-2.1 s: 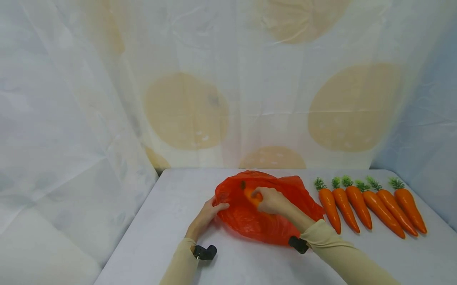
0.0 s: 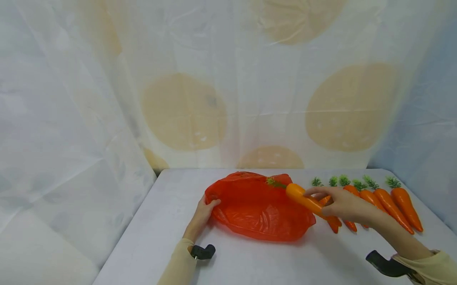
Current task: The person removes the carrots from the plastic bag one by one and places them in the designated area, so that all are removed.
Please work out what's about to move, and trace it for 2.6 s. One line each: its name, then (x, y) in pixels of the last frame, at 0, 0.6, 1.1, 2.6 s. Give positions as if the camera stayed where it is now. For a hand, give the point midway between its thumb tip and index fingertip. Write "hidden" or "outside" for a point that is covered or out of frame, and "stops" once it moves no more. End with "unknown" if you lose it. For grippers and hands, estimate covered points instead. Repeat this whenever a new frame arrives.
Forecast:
orange carrot with green top: (309, 203) (329, 190) (320, 202) (313, 205)
right hand: (313, 205) (332, 195) (322, 203) (317, 211)

